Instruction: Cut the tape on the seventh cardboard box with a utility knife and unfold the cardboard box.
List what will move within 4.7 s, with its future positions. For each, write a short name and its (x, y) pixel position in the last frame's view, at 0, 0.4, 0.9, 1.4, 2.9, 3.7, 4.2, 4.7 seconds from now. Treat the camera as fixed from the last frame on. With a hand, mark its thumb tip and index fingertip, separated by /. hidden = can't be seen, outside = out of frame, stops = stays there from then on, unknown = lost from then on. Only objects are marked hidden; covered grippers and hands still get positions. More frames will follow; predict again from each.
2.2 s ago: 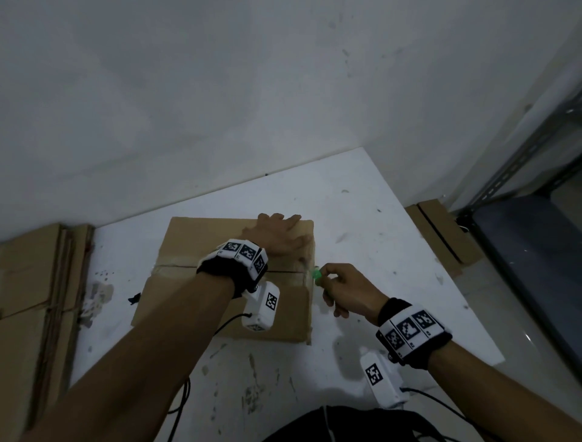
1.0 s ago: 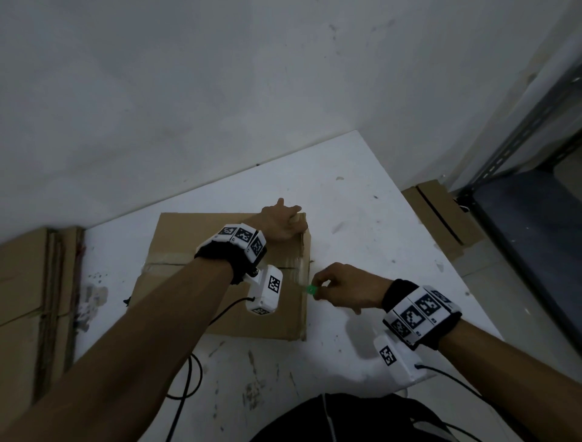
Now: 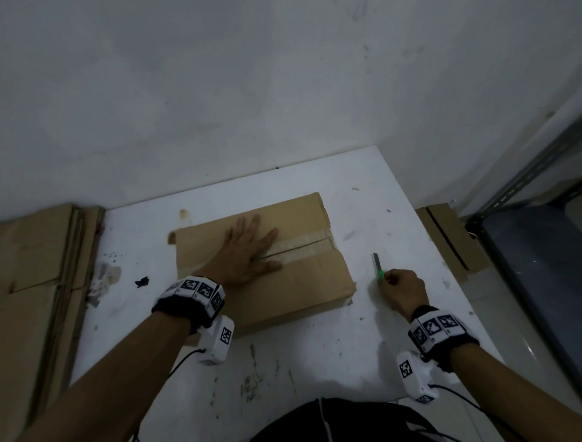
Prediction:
cardboard box with yellow printed interior: (264, 262) (262, 262) (257, 267) (250, 266) (253, 241) (251, 240) (247, 245) (249, 247)
green utility knife: (380, 272) (372, 284) stops
left hand: (280, 264)/(275, 230) (283, 265)/(284, 245) (284, 296)/(272, 269) (264, 311)/(256, 263) (208, 242)/(181, 228) (216, 231)/(210, 183) (173, 165)/(169, 169) (171, 178)/(154, 164)
right hand: (382, 278)/(381, 285) (356, 257)/(363, 250) (282, 254)/(266, 217) (280, 184)/(297, 197) (336, 217)/(331, 194) (270, 277)/(274, 241) (299, 349)/(301, 307) (288, 323)/(276, 291)

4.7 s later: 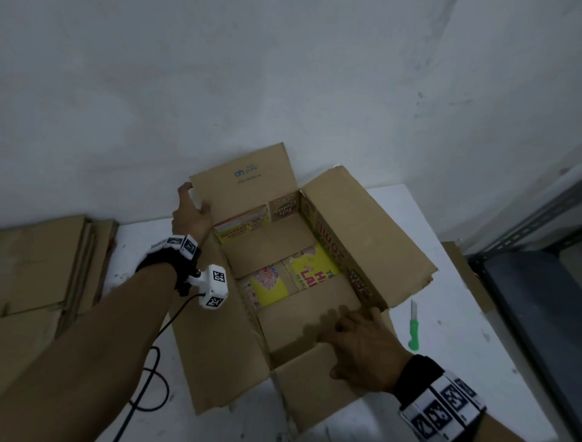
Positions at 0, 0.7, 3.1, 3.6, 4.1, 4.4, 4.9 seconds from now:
cardboard box with yellow printed interior: (289, 284) (276, 315) hidden hidden (300, 276) (296, 300) (278, 320)
left hand: (206, 201)/(188, 184) (148, 261)/(145, 263) unknown
right hand: (336, 376)/(319, 337) outside/(287, 369) unknown

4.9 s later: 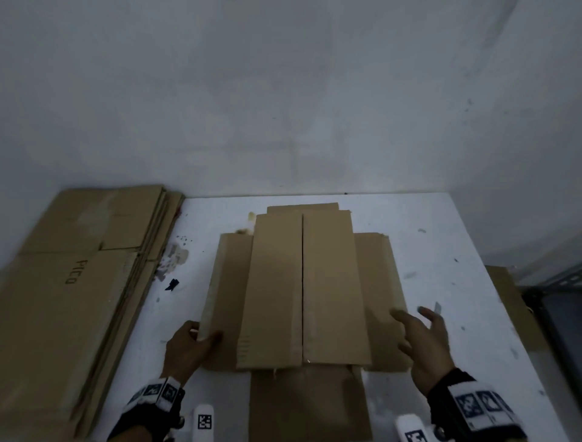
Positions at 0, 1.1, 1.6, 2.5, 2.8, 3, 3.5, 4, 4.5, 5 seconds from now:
cardboard box with yellow printed interior: (303, 296) (307, 294) (311, 305) (309, 296) (309, 291) (310, 285) (307, 293) (310, 290) (312, 284) (303, 267)
left hand: (224, 332)/(207, 331) (307, 268)/(269, 250) (252, 274)/(245, 254) (300, 327)/(273, 292) (250, 275)/(266, 284) (267, 332)/(264, 321) (276, 374)/(251, 291) (269, 303)/(240, 274) (250, 285)/(251, 269) (230, 275)/(235, 269)
right hand: (390, 312)/(412, 307) (318, 302)/(333, 257) (401, 302)/(420, 279) (339, 262)/(336, 209) (331, 228)/(337, 216) (336, 177)/(344, 184) (331, 234)/(329, 199) (346, 219)/(375, 189) (383, 259)/(393, 262) (385, 251)/(367, 264)

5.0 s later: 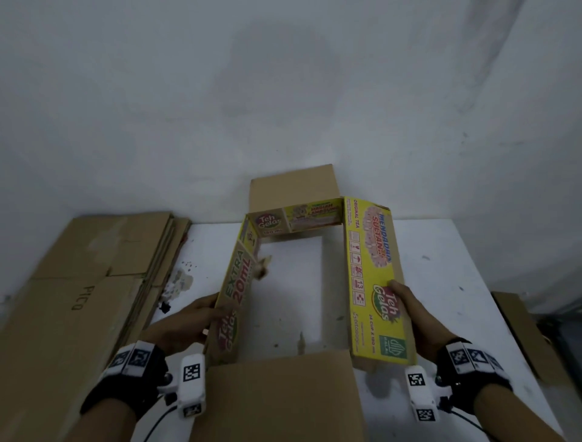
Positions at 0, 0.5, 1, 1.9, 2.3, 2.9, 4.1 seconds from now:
cardboard box with yellow printed interior: (305, 296) (314, 279) (298, 280) (258, 319) (261, 311) (253, 339) (330, 352)
left hand: (232, 304)/(237, 297) (243, 337)/(252, 327) (241, 348)/(255, 356) (193, 319)/(180, 317) (220, 352)/(200, 310) (224, 347)/(233, 339) (266, 372)/(258, 360)
right hand: (386, 281)/(369, 293) (373, 211)/(357, 206) (292, 189)/(300, 200) (242, 255)/(243, 259) (224, 293)/(214, 303) (238, 228)/(265, 233) (378, 280)/(372, 280)

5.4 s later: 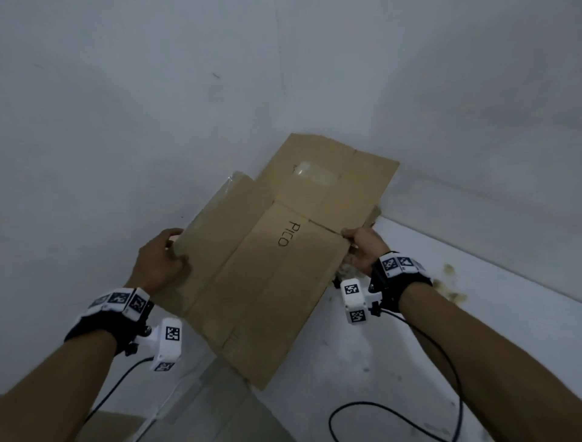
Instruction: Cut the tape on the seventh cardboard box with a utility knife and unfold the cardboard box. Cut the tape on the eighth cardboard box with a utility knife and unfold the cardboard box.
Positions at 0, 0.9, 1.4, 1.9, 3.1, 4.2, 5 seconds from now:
cardboard box with yellow printed interior: (277, 248) (250, 234) (402, 309) stops
left hand: (186, 261)/(182, 234) (225, 253)/(219, 237) (286, 235)/(283, 225) (503, 314)/(497, 307) outside outside outside
right hand: (343, 235)/(342, 233) (320, 246)/(330, 248) (374, 241)/(381, 245) outside outside outside outside

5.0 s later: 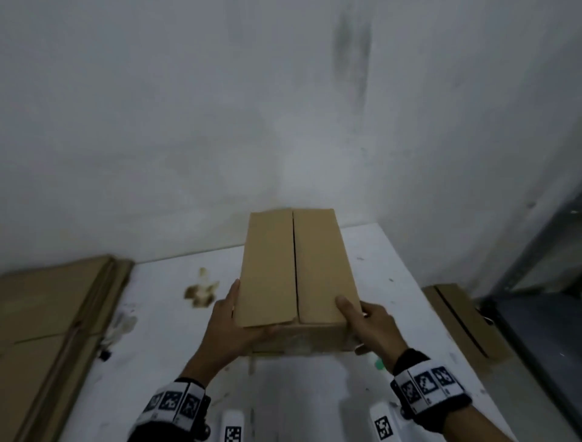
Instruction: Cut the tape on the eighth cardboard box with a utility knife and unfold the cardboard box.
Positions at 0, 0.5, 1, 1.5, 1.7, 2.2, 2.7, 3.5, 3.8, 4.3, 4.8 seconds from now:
green utility knife: (379, 364) (374, 353) (369, 341) (337, 300) (328, 286) (336, 299) (340, 288) (285, 285) (296, 297) (281, 308) (284, 335)
plain taped cardboard box: (296, 278) (275, 305) (280, 305) (279, 304) (279, 304) (277, 304) (269, 299) (257, 291) (247, 288) (244, 290) (269, 324)
left hand: (283, 328)/(243, 278) (250, 374)/(220, 323) (276, 325)/(239, 289) (263, 318)/(223, 292) (249, 314)/(230, 302) (240, 333)/(239, 331) (232, 322)/(233, 324) (222, 332)/(225, 313) (211, 297)/(225, 300) (208, 306)/(232, 304) (213, 364)/(219, 361)
right hand: (339, 297)/(342, 303) (351, 326)/(358, 343) (365, 354)/(375, 357) (345, 301)/(341, 310) (331, 289)/(328, 293) (325, 304)/(328, 315) (309, 296)/(327, 297) (245, 325)/(278, 293) (251, 320)/(280, 295) (244, 313)/(269, 324) (265, 354)/(281, 356)

